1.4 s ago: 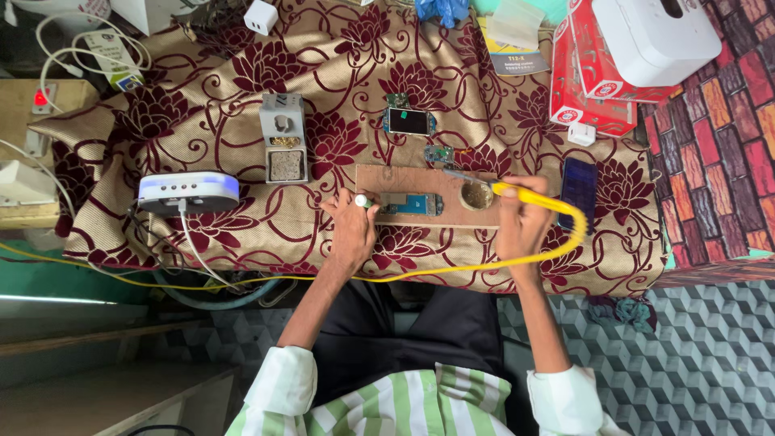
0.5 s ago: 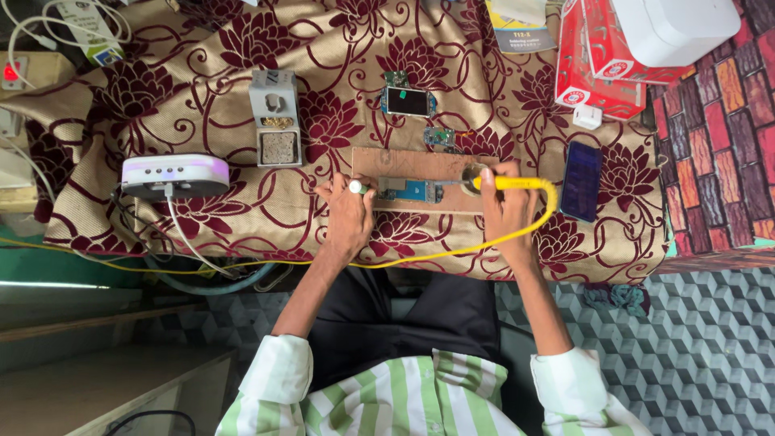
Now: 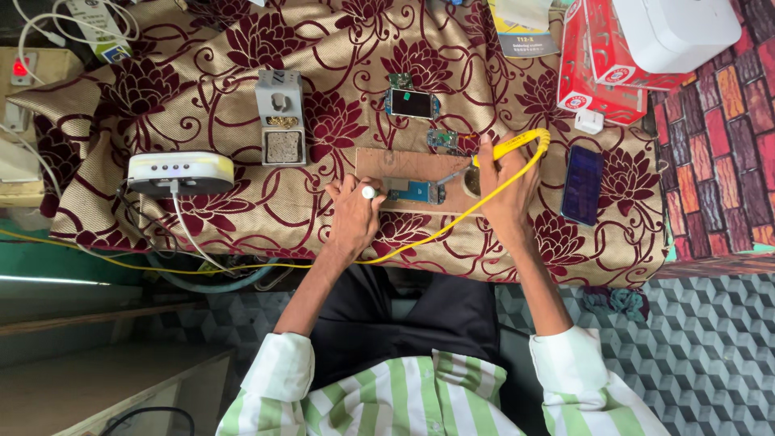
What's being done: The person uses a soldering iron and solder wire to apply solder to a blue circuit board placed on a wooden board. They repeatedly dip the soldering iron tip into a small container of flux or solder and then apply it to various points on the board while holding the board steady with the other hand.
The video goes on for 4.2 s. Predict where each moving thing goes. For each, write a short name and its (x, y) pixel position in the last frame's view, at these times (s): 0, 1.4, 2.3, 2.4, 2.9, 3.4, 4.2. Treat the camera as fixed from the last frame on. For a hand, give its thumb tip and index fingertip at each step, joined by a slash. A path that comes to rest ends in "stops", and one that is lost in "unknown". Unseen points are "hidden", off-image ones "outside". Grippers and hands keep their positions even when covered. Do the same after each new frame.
yellow soldering iron: (487, 156) (480, 156) (514, 221) (511, 228) (512, 227) (511, 220) (507, 222)
right hand: (483, 139)/(491, 156) (466, 143)/(479, 158) (542, 217)/(522, 215) (538, 227)/(516, 223) (537, 222)/(522, 224) (537, 215)/(519, 218) (532, 218)/(512, 217)

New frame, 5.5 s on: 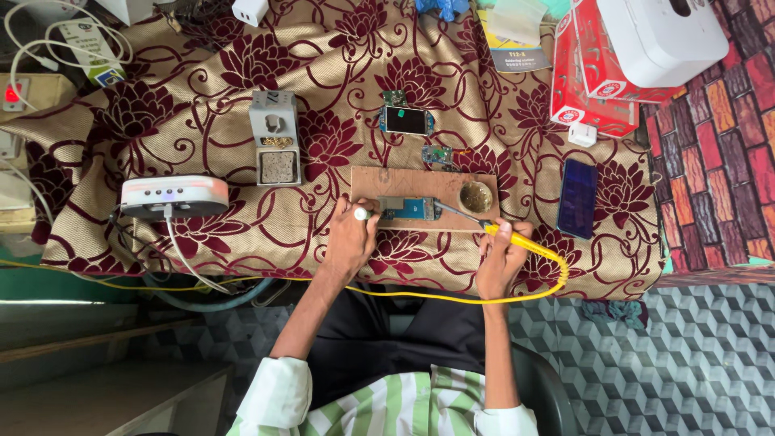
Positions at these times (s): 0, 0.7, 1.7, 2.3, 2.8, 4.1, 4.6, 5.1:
yellow soldering iron: (495, 230) (492, 230) (468, 184) (468, 181) (474, 186) (485, 200) (466, 205) (476, 204)
left hand: (375, 214)/(374, 211) (375, 215)/(373, 213) (376, 220)/(376, 220) (375, 217)/(372, 217) (376, 219)/(372, 218) (362, 218)/(365, 219) (358, 215)/(367, 220) (370, 217)/(369, 216)
right hand: (506, 224)/(497, 226) (500, 224)/(492, 228) (451, 182)/(466, 180) (449, 175)/(477, 161) (457, 176)/(475, 194) (467, 187)/(484, 206) (447, 191)/(464, 204) (455, 193)/(472, 206)

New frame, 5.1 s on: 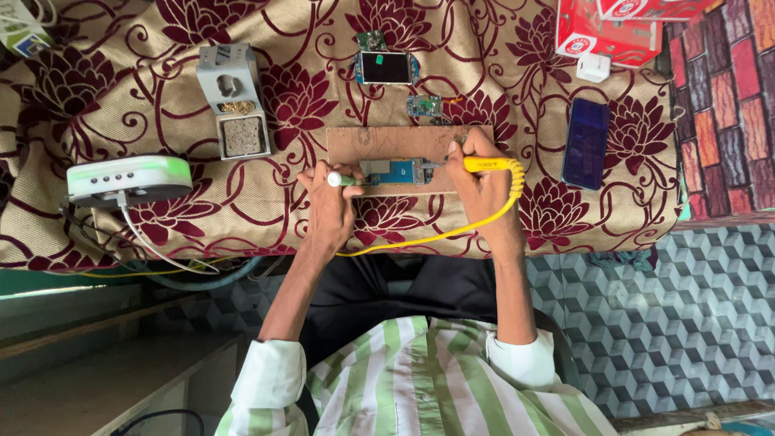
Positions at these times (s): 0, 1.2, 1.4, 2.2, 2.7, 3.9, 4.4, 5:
yellow soldering iron: (472, 163) (513, 171) (525, 193) (501, 188) (496, 185) (505, 177) (497, 165) (468, 154)
left hand: (354, 181)/(354, 180) (355, 179)/(355, 176) (354, 183)/(354, 174) (353, 181)/(345, 176) (350, 180)/(348, 171) (353, 174)/(348, 175) (353, 175)/(348, 174) (340, 191)/(371, 163)
right hand: (448, 151)/(468, 165) (522, 165)/(525, 179) (560, 196)/(536, 194) (528, 186)/(507, 188) (517, 172)/(502, 185) (543, 178)/(514, 176) (510, 146)/(498, 157) (443, 141)/(449, 146)

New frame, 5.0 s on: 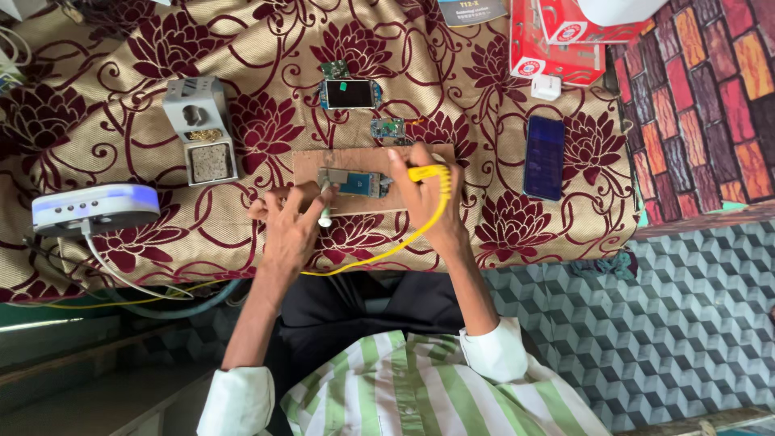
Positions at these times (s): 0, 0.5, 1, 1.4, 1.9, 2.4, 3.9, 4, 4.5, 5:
yellow soldering iron: (417, 174) (423, 163) (424, 170) (421, 172) (434, 172) (442, 179) (451, 204) (447, 203) (459, 205) (455, 212)
green screwdriver with white cap: (326, 208) (329, 208) (330, 226) (332, 229) (315, 199) (308, 194) (313, 199) (312, 199) (312, 197) (305, 195)
left hand: (306, 216)/(334, 188) (309, 215)/(335, 189) (319, 225)/(326, 208) (318, 226)/(329, 207) (317, 201)/(323, 196) (317, 197)/(315, 195) (321, 200)/(318, 195) (322, 199)/(320, 196) (322, 199)/(320, 194) (317, 196)/(315, 191)
right hand: (392, 163)/(399, 168) (400, 153)/(419, 168) (400, 158)/(420, 173) (396, 160)/(412, 169) (412, 157)/(427, 173) (439, 160)/(448, 181) (471, 185)/(458, 201) (463, 185)/(451, 199) (490, 191)/(466, 202) (489, 215)/(464, 209)

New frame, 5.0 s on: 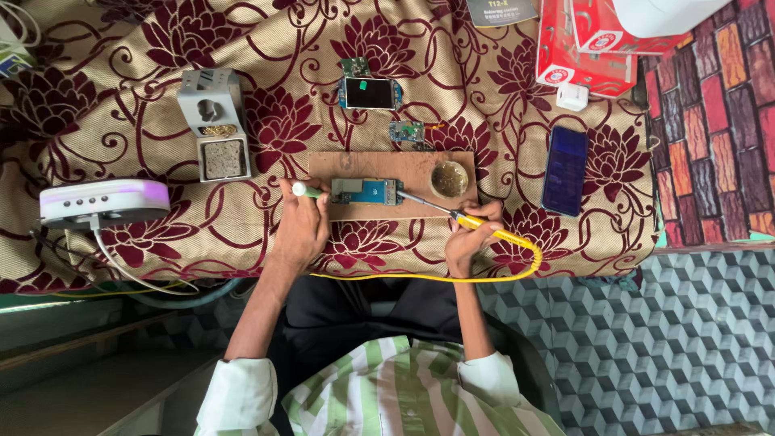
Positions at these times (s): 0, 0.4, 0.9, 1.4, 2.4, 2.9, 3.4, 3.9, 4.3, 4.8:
yellow soldering iron: (466, 219) (467, 223) (469, 220) (471, 203) (474, 191) (476, 186) (476, 187) (474, 208) (482, 217) (464, 210)
right hand: (502, 227)/(475, 216) (502, 237)/(475, 216) (514, 238)/(481, 213) (500, 195)/(484, 200) (507, 175)/(485, 191) (502, 175)/(495, 183) (514, 169)/(495, 189) (510, 205)/(484, 205) (525, 212)/(488, 214) (495, 197)/(472, 208)

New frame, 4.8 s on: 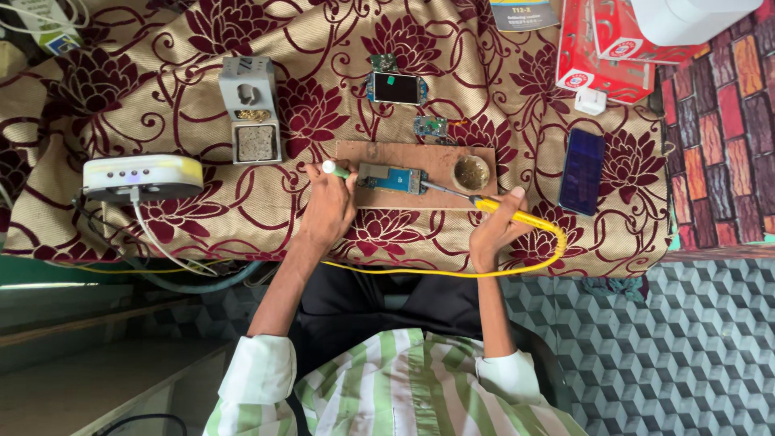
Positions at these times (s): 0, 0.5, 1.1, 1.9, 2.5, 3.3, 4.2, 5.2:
yellow soldering iron: (487, 205) (470, 185) (482, 220) (496, 214) (501, 210) (487, 206) (502, 208) (502, 234)
right hand: (519, 192)/(494, 203) (487, 166)/(481, 190) (502, 211)/(489, 219) (537, 214)/(507, 218) (544, 217)/(511, 215) (509, 196)/(496, 203) (541, 205)/(511, 210) (538, 246)/(511, 235)

